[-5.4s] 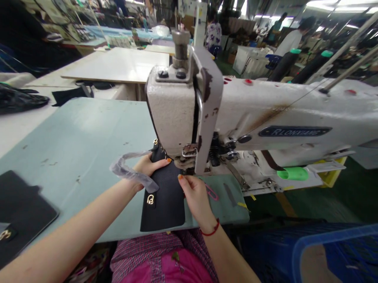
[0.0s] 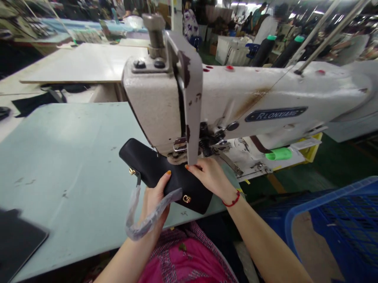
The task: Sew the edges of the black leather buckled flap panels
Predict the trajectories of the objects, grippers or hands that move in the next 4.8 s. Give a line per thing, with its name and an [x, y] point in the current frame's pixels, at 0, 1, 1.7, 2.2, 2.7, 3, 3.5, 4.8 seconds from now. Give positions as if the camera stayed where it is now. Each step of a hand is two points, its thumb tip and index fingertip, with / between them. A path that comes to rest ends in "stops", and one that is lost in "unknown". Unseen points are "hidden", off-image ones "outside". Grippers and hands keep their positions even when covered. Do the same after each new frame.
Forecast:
black leather buckled flap panel with wrapped handle: [165, 175] [161, 165] [163, 170] [162, 170] [162, 169] [160, 166] [157, 160] [144, 179]
left hand: [175, 178]/[173, 169] [160, 147]/[161, 146] [172, 184]/[176, 180] [174, 190]/[171, 209] [176, 190]/[177, 197] [175, 182]/[175, 192] [173, 170]/[167, 181] [174, 171]/[183, 177]
right hand: [188, 165]/[190, 174] [179, 185]/[172, 184] [182, 194]/[173, 193] [182, 188]/[182, 201] [181, 186]/[183, 197] [179, 178]/[180, 190] [179, 178]/[176, 185] [187, 186]/[181, 185]

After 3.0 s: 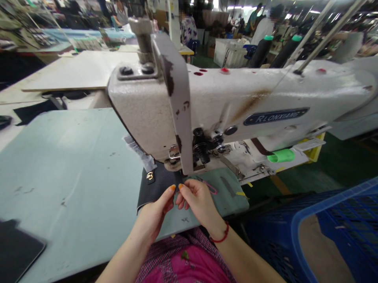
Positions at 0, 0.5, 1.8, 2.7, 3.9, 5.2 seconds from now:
black leather buckled flap panel with wrapped handle: [159, 171] [156, 165] [142, 185] [136, 188] [132, 200] [138, 199]
left hand: [174, 188]/[175, 198] [172, 175]/[166, 186] [173, 176]/[183, 182] [157, 200]/[164, 167] [164, 189]/[161, 166] [155, 192]/[158, 180]
right hand: [178, 184]/[179, 196] [178, 183]/[176, 191] [187, 191]/[181, 190] [171, 177]/[180, 192] [178, 177]/[188, 190] [186, 176]/[188, 193]

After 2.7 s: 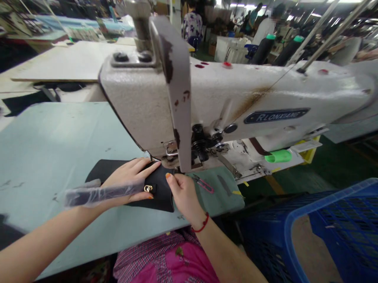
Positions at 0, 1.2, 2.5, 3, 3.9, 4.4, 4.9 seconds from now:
black leather buckled flap panel with wrapped handle: [131, 185] [126, 197] [133, 196] [120, 192] [127, 191] [127, 200] [115, 186]
left hand: [153, 198]/[160, 164] [160, 187]/[158, 163] [151, 189]/[154, 177] [153, 188]/[158, 180] [159, 186]/[160, 176] [161, 188]/[159, 180] [153, 183]/[156, 176]
right hand: [168, 174]/[176, 189] [175, 174]/[185, 188] [183, 174]/[185, 191] [175, 169]/[184, 185] [172, 171]/[176, 183] [175, 170]/[175, 182] [173, 172]/[177, 186]

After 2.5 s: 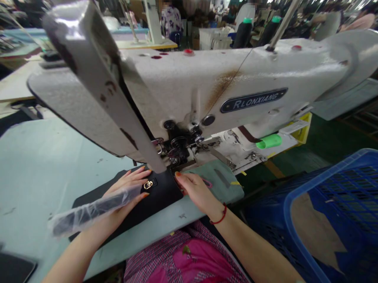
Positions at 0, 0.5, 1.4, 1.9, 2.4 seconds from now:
black leather buckled flap panel with wrapped handle: [127, 203] [114, 201] [122, 199] [123, 208] [108, 196]
left hand: [146, 193]/[149, 180] [148, 192]/[153, 183] [154, 189]/[155, 179] [156, 191]/[154, 183] [147, 187]/[150, 180]
right hand: [176, 173]/[181, 190] [168, 170]/[180, 183] [165, 172]/[172, 184] [168, 171]/[170, 182] [166, 173]/[174, 186]

